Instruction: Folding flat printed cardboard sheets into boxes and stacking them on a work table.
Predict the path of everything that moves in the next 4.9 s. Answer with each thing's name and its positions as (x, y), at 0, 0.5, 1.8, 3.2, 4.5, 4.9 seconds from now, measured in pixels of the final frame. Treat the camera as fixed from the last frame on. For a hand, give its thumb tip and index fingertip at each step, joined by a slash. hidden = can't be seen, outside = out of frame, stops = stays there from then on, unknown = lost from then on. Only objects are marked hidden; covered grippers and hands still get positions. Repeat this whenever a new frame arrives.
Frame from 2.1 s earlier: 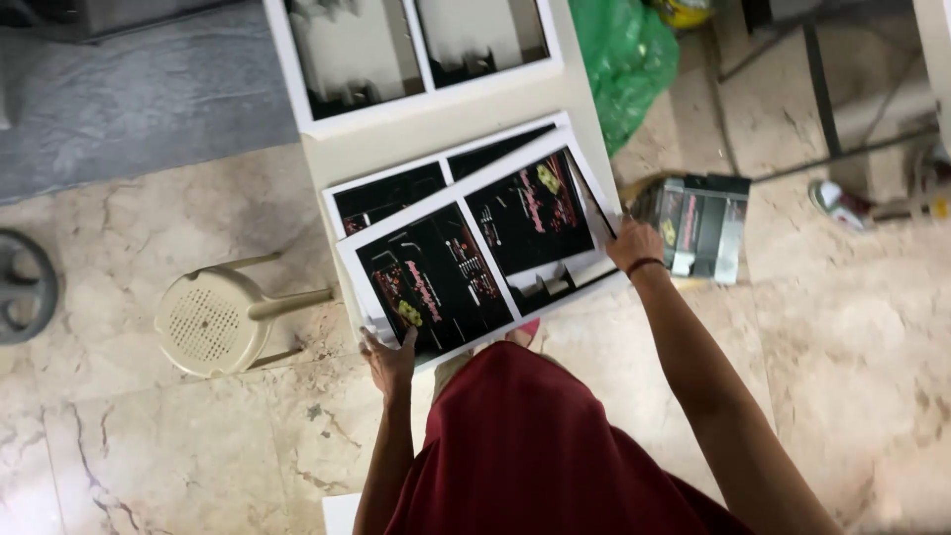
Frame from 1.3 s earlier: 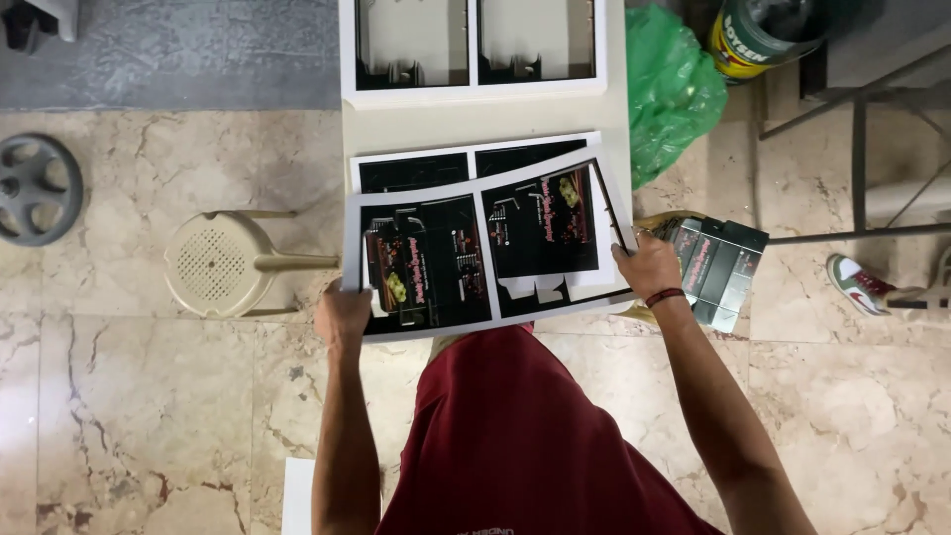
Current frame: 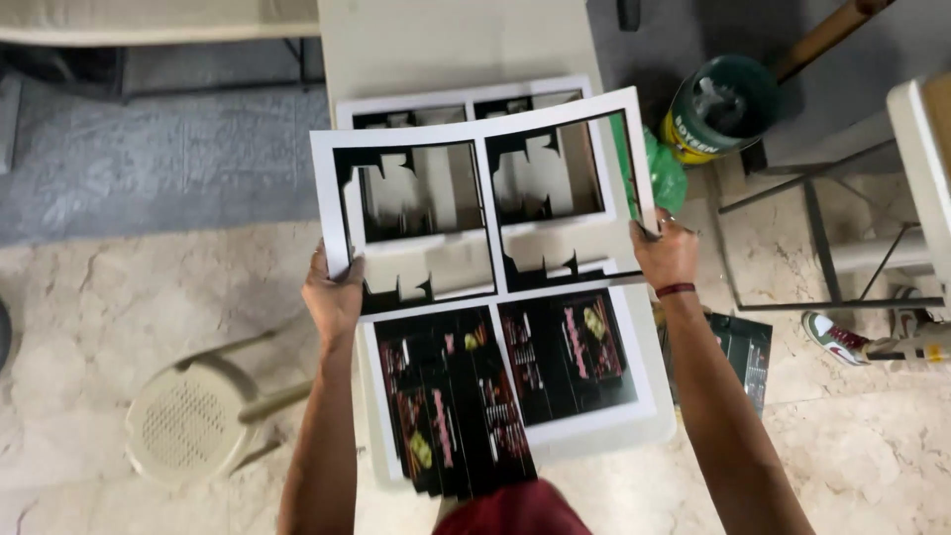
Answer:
white-bordered die-cut sheet frame: (487, 211) (478, 154) stops
black printed box blank: (461, 424) (461, 424) (461, 424) (489, 380) (749, 375) (722, 356)
left hand: (362, 258)/(327, 240) (378, 179)/(331, 182) (371, 193)/(331, 163) (434, 420)/(429, 400) (777, 396)/(747, 347) (696, 427)/(694, 390)
right hand: (632, 222)/(649, 214) (593, 166)/(619, 151) (597, 194)/(616, 183) (561, 402)/(562, 385) (855, 409)/(854, 414) (746, 480)/(735, 493)

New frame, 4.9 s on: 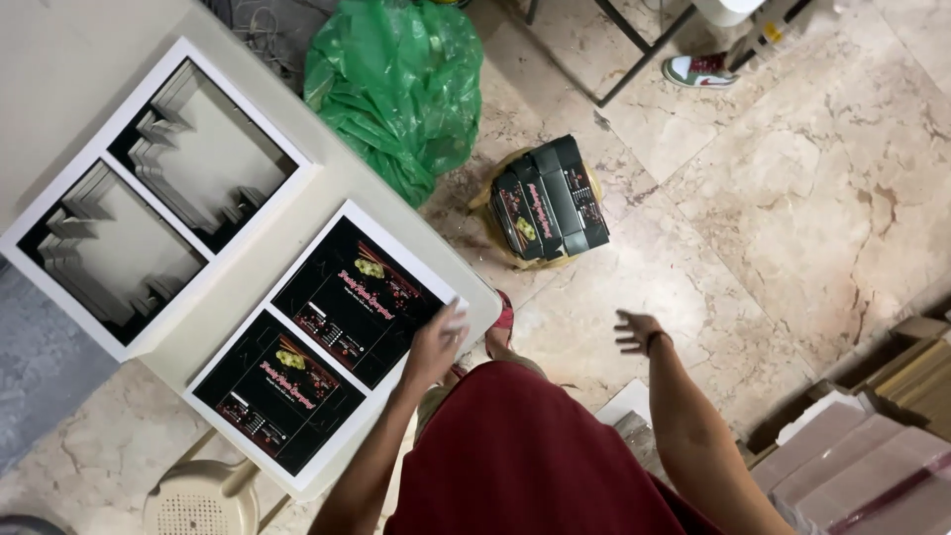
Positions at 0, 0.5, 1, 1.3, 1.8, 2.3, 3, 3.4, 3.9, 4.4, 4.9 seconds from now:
left hand: (466, 331)/(457, 296) (394, 475)/(381, 457) (389, 493)/(378, 483) (375, 479)/(359, 472) (283, 469)/(263, 476) (268, 475)/(260, 468) (274, 465)/(264, 464) (252, 475)/(243, 468) (264, 458)/(254, 461) stops
right hand: (615, 302)/(622, 313) (561, 262)/(559, 258) (562, 283)/(558, 287) (560, 316)/(559, 304) (446, 301)/(453, 292) (449, 307)/(462, 287) stops

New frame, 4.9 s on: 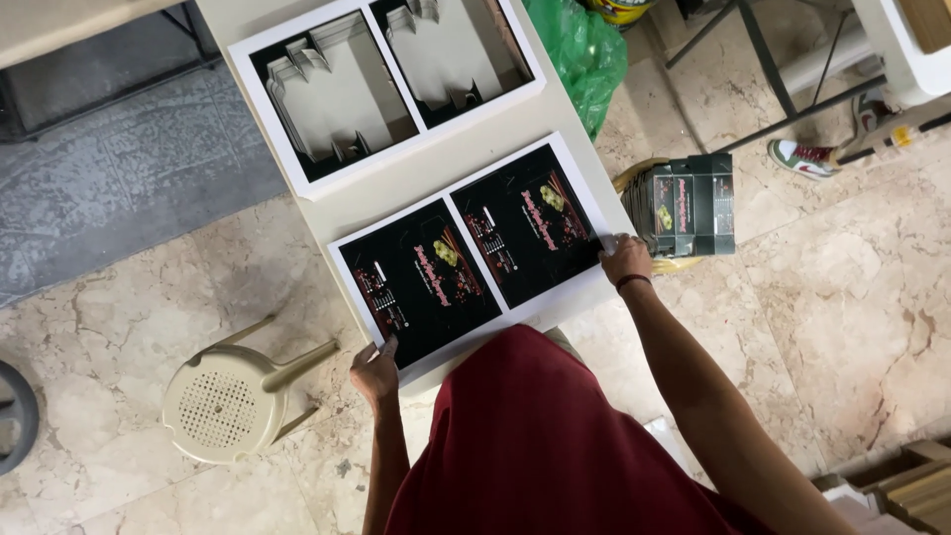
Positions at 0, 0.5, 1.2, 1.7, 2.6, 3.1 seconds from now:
printed sheet with two black panels: (475, 253) (477, 252) (472, 260) (488, 284) (484, 284) (486, 277)
left hand: (393, 341)/(378, 342) (406, 351)/(406, 352) (409, 380)/(392, 357) (396, 379)/(390, 374) (584, 272)/(533, 224) (559, 267)/(537, 221)
right hand: (599, 252)/(616, 241) (618, 247)/(627, 254) (613, 258)/(612, 246) (614, 287)/(610, 294) (588, 284)/(600, 293) (574, 281)/(596, 282)

